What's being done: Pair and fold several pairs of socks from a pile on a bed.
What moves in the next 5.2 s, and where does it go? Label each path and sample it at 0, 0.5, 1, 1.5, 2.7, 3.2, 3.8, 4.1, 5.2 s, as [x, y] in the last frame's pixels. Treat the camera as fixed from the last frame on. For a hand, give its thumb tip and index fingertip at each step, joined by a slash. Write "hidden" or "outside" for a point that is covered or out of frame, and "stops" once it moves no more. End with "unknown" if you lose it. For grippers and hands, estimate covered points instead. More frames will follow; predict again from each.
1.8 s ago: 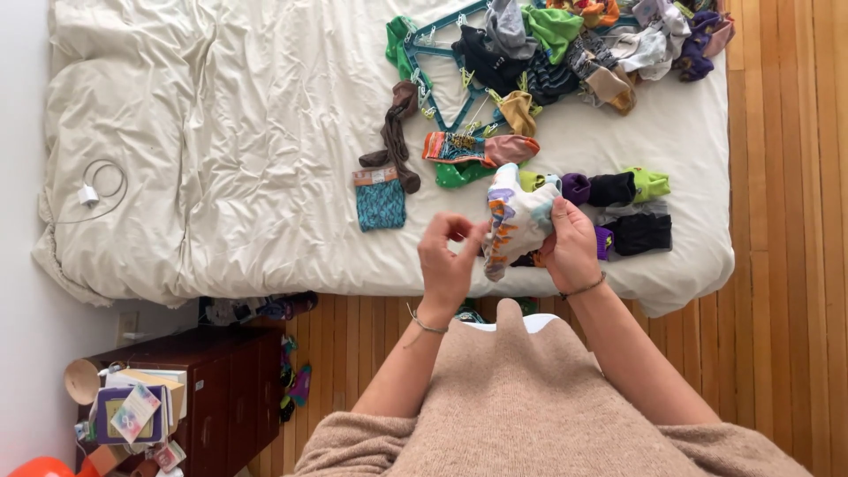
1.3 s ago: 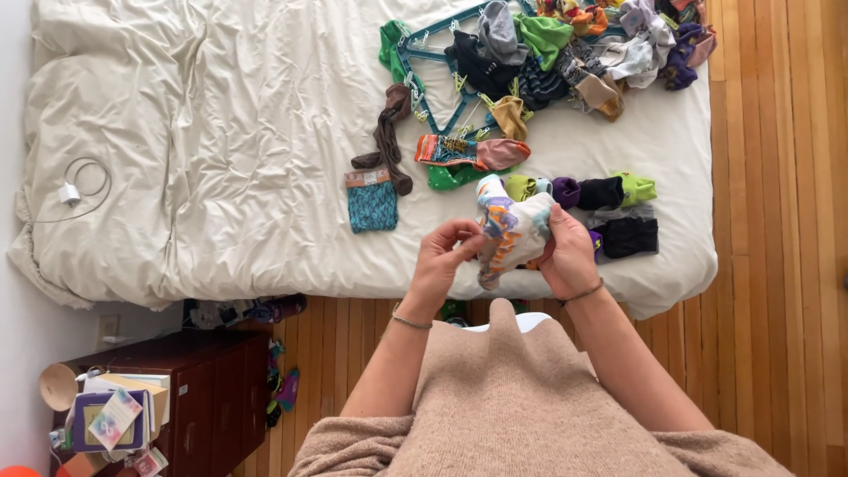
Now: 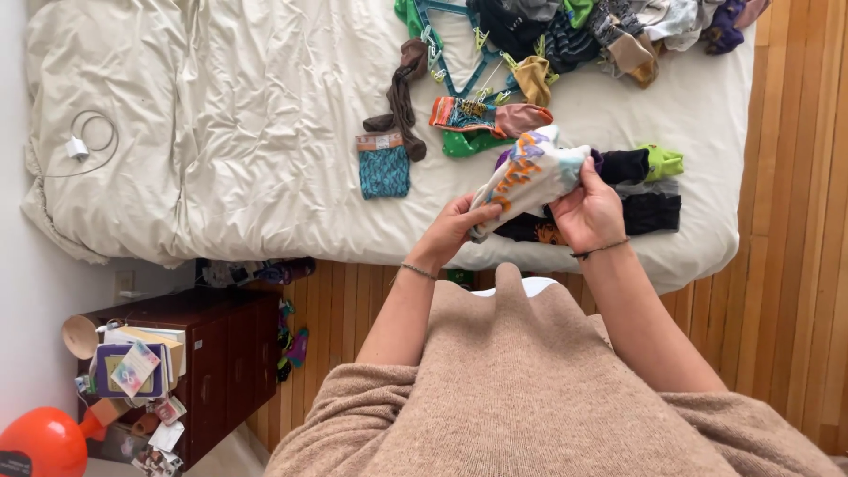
white patterned pair of socks: [529, 180] [538, 191] [545, 205] [553, 216] [501, 229] [537, 191] [520, 176] [516, 175] [502, 179]
left hand: [497, 211]/[502, 202] [488, 206]/[499, 195] [501, 234]/[526, 208] [536, 251]/[546, 225] [496, 205]/[508, 207] [488, 190]/[487, 193] [505, 200]/[497, 183] [498, 195]/[493, 181] [468, 184]/[485, 175]
right hand: [590, 157]/[569, 150] [605, 160]/[611, 154] [590, 176]/[589, 160] [580, 178]/[578, 171] [511, 268]/[493, 211] [536, 210]/[534, 188] [516, 213]/[527, 194] [519, 202]/[527, 196] [534, 177]/[526, 178]

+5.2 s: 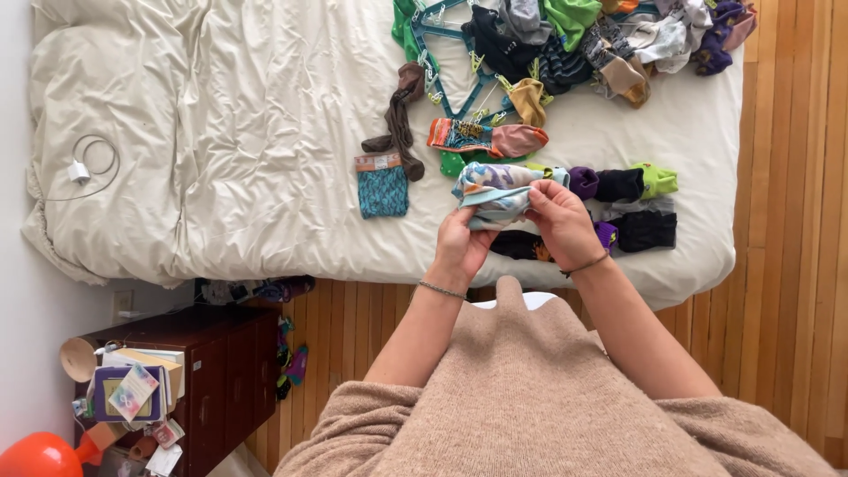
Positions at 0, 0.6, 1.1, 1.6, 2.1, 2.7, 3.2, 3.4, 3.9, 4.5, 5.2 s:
white patterned pair of socks: [502, 193] [513, 204] [533, 223] [558, 232] [617, 204] [575, 128] [591, 151] [594, 184] stops
brown pair of socks: [398, 122] [398, 122] [398, 122] [398, 122] [398, 122] [398, 122] [398, 122] [398, 122] [398, 122] [463, 169] [463, 189]
left hand: [468, 196]/[485, 187] [477, 178]/[503, 175] [501, 195]/[524, 212] [522, 232]/[521, 229] [547, 233]/[547, 232] [547, 191]/[532, 186] [571, 219]/[553, 202] [554, 222]/[535, 214] [488, 226]/[483, 222] [471, 120]/[456, 96] [477, 116]/[473, 114]
right hand: [534, 189]/[525, 190] [542, 181]/[561, 174] [557, 197]/[518, 197] [538, 261]/[545, 235] [571, 260]/[567, 243] [554, 219]/[561, 210] [576, 237]/[572, 230] [566, 225]/[563, 218] [513, 205]/[509, 200] [478, 102]/[492, 101] [479, 89]/[491, 80]

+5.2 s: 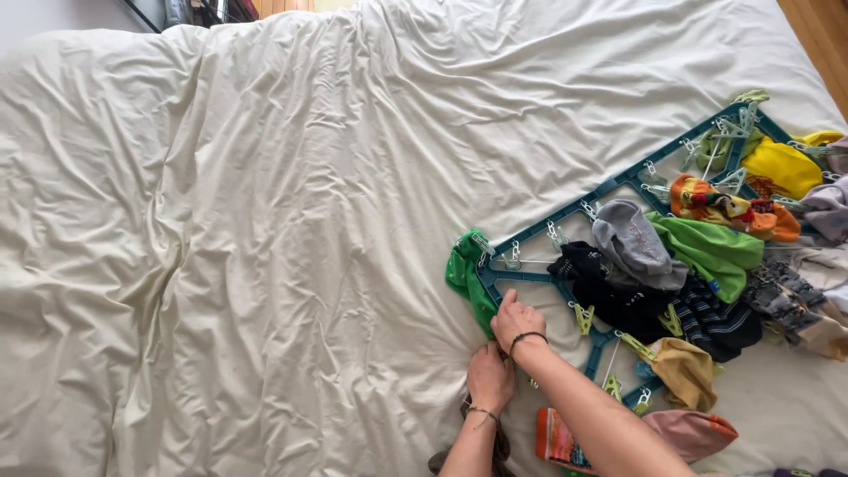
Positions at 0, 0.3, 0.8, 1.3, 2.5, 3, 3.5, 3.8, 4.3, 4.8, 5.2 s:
brown pair of socks: [496, 437] [498, 443] [497, 443] outside hidden hidden hidden hidden hidden hidden hidden
left hand: [506, 356]/[499, 351] [506, 359]/[501, 361] [491, 388]/[488, 390] outside unknown
right hand: [500, 318]/[514, 305] [502, 324]/[514, 305] [501, 324]/[527, 308] [563, 426]/[571, 399] unknown

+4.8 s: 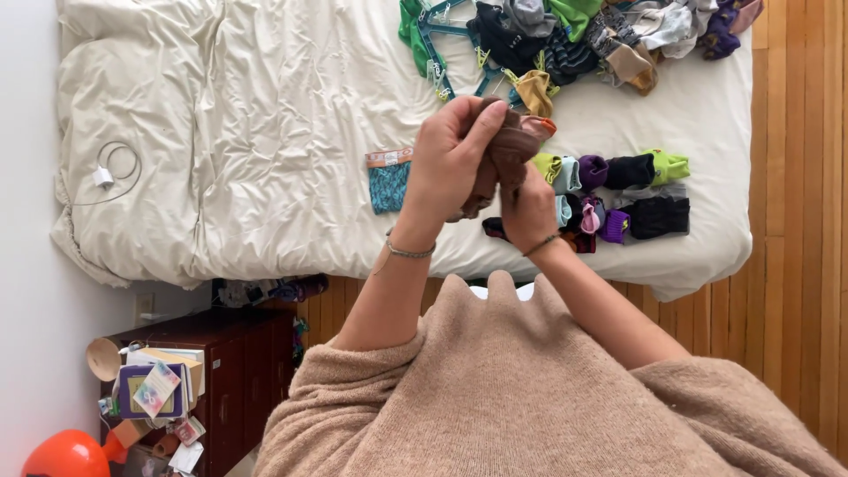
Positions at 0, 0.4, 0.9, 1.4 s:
brown pair of socks: [501, 156] [492, 190] [501, 196] [494, 199]
left hand: [494, 106]/[500, 116] [470, 131]/[463, 132] [492, 181]/[480, 179] [413, 92]/[415, 114]
right hand: [502, 183]/[507, 162] [537, 251]/[524, 239] [536, 207]/[530, 192] [541, 220]/[547, 212]

